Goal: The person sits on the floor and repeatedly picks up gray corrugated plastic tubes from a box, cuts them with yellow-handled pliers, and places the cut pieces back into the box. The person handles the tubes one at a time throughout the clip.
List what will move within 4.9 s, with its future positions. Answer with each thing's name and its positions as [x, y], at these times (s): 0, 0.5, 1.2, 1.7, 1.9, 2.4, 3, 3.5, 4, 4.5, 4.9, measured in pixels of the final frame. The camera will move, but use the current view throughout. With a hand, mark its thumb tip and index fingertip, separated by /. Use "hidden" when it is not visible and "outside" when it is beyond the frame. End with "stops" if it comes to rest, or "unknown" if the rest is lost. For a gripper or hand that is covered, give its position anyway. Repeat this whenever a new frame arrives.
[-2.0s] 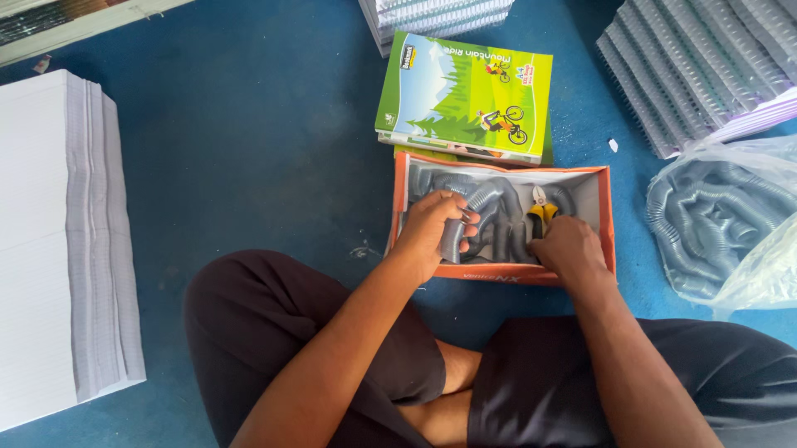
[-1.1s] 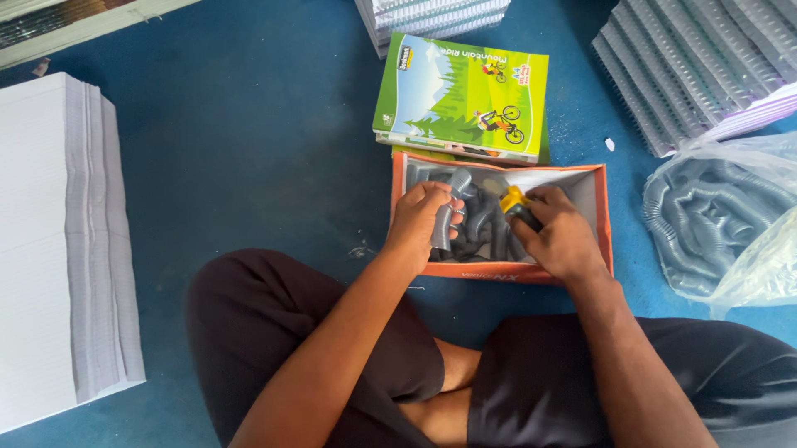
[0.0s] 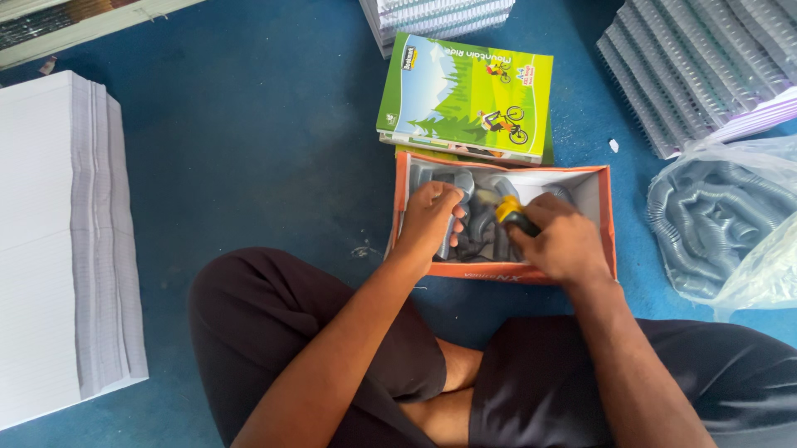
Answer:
short gray corrugated tube piece: [446, 234] [449, 242] [462, 252] [458, 229] [453, 224] [462, 223] stops
short gray corrugated tube piece: [462, 184] [478, 204] [499, 210] [490, 216] [486, 218] [484, 222] [485, 223] [481, 230] [485, 226] stops
left hand: [459, 195]/[460, 195] [466, 197]/[469, 205] [491, 218]/[486, 219] [455, 208]/[462, 189] [448, 204]/[453, 194] [459, 192]/[470, 202] [464, 197]/[477, 195] [465, 196]/[483, 202] [469, 194]/[478, 198] [466, 206]/[483, 193] [464, 199]/[482, 196]
right hand: [511, 229]/[523, 216] [517, 207]/[539, 195] [490, 232]/[503, 193] [487, 247]/[496, 192] [482, 251]/[488, 191] [481, 254]/[482, 199] [485, 255]/[479, 201] [485, 262]/[476, 207] [487, 257]/[479, 203] stops

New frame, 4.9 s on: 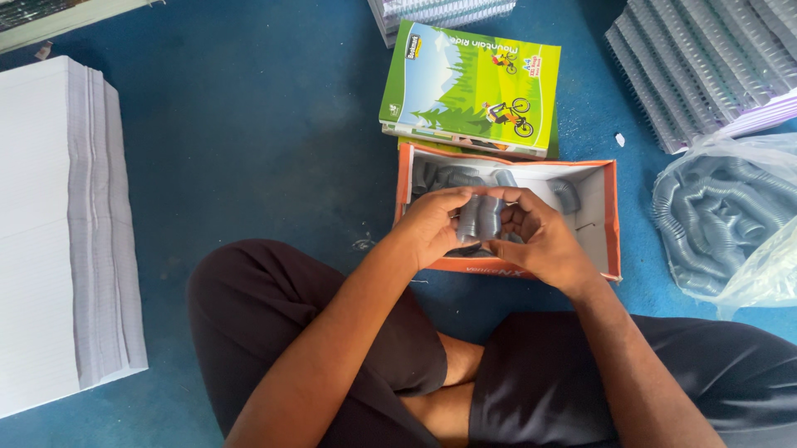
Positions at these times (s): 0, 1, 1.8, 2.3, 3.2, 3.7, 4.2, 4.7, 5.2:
short gray corrugated tube piece: [468, 218] [466, 209] [485, 207] [489, 206] [491, 207] [493, 211] [495, 206] [501, 205] [504, 205]
left hand: [467, 193]/[485, 189] [469, 197]/[467, 179] [489, 205]/[487, 188] [490, 202]/[487, 183] [488, 203]/[490, 185] [494, 202]/[494, 185] [489, 210]/[489, 188] [491, 208]/[497, 177] [496, 202]/[497, 180]
right hand: [488, 247]/[484, 195] [491, 238]/[507, 182] [506, 216]/[502, 208] [517, 210]/[514, 205] [518, 210]/[512, 210] [510, 214]/[506, 211] [499, 226]/[495, 218] [520, 209]/[514, 208] [510, 216]/[508, 215]

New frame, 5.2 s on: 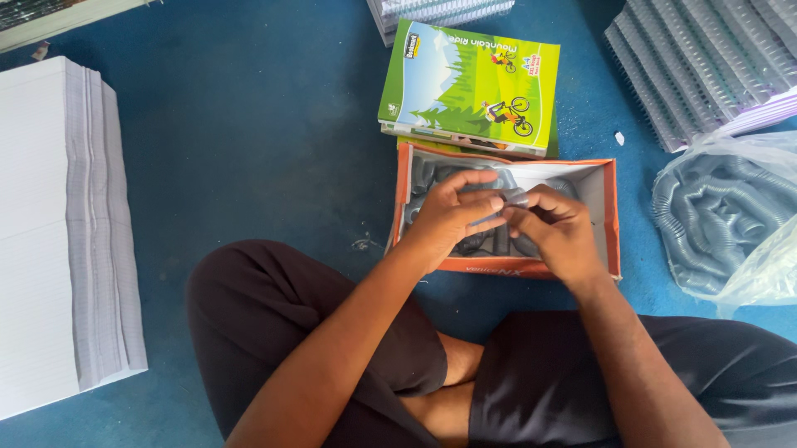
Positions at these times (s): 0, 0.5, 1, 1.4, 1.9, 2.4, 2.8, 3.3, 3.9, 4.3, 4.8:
short gray corrugated tube piece: [503, 204] [502, 206] [505, 201] [503, 207] [509, 203] [503, 210] [507, 207] [514, 201] [513, 204] [510, 205] [507, 220]
left hand: [495, 202]/[497, 179] [487, 207]/[492, 179] [490, 201]/[496, 171] [489, 205]/[490, 177] [491, 201]/[497, 170] [486, 213]/[493, 180] [491, 206]/[495, 181] [485, 210]/[498, 170] [489, 201]/[499, 172] [485, 214]/[499, 175] [492, 219]/[495, 188]
right hand: [510, 215]/[508, 214] [504, 220]/[501, 217] [517, 211]/[516, 211] [503, 223]/[501, 217] [511, 215]/[511, 208] [500, 226]/[500, 218] [501, 222]/[503, 212] [512, 214]/[512, 204] [511, 218]/[510, 208] [507, 224]/[507, 213] [491, 244]/[488, 208]

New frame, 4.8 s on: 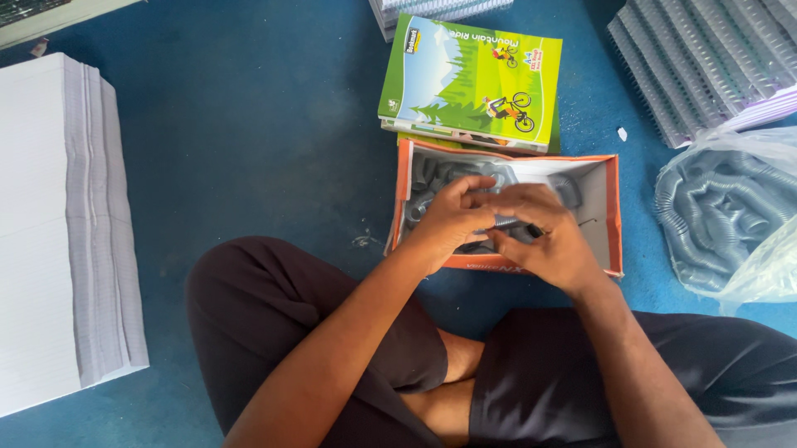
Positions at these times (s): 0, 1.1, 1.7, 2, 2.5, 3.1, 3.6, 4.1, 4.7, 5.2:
short gray corrugated tube piece: [508, 217] [526, 213] [517, 218] [528, 212] [525, 217] [532, 213] [530, 215] [528, 216] [516, 216] hidden
left hand: [493, 215]/[496, 185] [498, 207]/[497, 212] [496, 207]/[496, 210] [499, 201]/[503, 203] [498, 206]/[500, 206] [494, 197]/[505, 203] [491, 199]/[498, 204] [493, 201]/[497, 207] [503, 212]/[500, 211] [482, 194]/[472, 192]
right hand: [492, 240]/[489, 205] [511, 227]/[515, 201] [499, 229]/[503, 201] [511, 220]/[517, 195] [506, 228]/[507, 200] [514, 225]/[519, 200] [513, 226]/[516, 202] [510, 229]/[510, 203] [501, 227]/[506, 175] [537, 202]/[544, 167]

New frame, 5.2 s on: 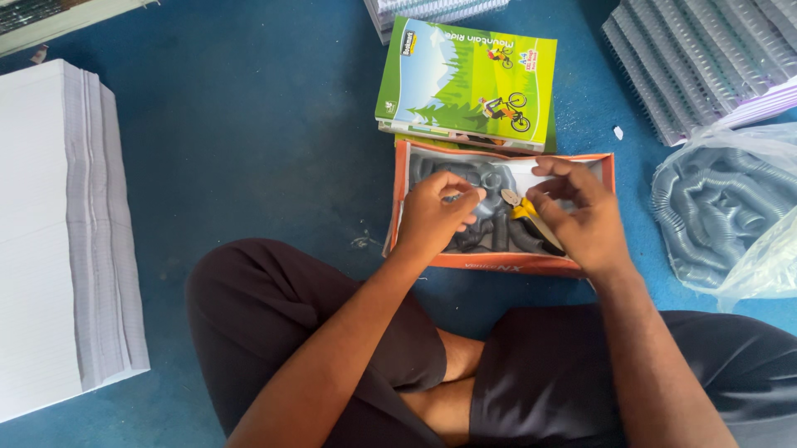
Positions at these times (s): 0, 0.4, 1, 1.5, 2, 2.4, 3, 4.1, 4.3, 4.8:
long gray corrugated tube: hidden hidden [660, 206] [660, 206] [660, 206] [655, 211] [719, 174] [524, 227] [553, 221] [542, 207]
left hand: [480, 194]/[470, 192] [458, 174]/[456, 174] [470, 180]/[467, 179] [463, 185]/[461, 184] [463, 187]/[462, 187] [464, 186]/[461, 187] [472, 189]/[470, 189] [500, 228]/[507, 206] [493, 213]/[499, 193] [476, 192]/[478, 171]
right hand: [534, 201]/[541, 166] [604, 165]/[609, 146] [648, 199]/[681, 182] [683, 212]/[727, 205] [683, 203]/[728, 195] [632, 237]/[675, 216] [702, 141]/[690, 154] [515, 209]/[521, 166] [639, 185]/[642, 152] [614, 270]/[610, 239]

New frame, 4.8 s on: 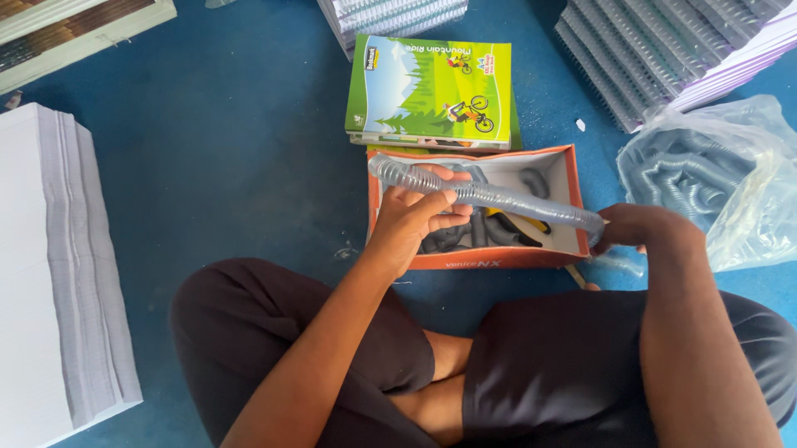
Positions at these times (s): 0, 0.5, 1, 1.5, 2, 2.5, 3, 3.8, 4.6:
long gray corrugated tube: [517, 203] [532, 202] [553, 216] [510, 241] [475, 242] [470, 238] [483, 238] [429, 270] [422, 270]
left hand: [449, 194]/[449, 174] [444, 189]/[452, 181] [490, 257]/[488, 278] [497, 288]/[460, 335] [485, 261]/[461, 231] [495, 256]/[524, 242] [509, 248]/[503, 225] [467, 198]/[472, 196] [462, 198]/[465, 189]
right hand: [595, 257]/[590, 228] [592, 209]/[611, 211] [608, 166]/[588, 150] [520, 206]/[502, 186] [486, 215]/[470, 200] [523, 147]/[470, 176] [532, 141]/[470, 184] [499, 193]/[485, 181] [496, 193]/[489, 189]

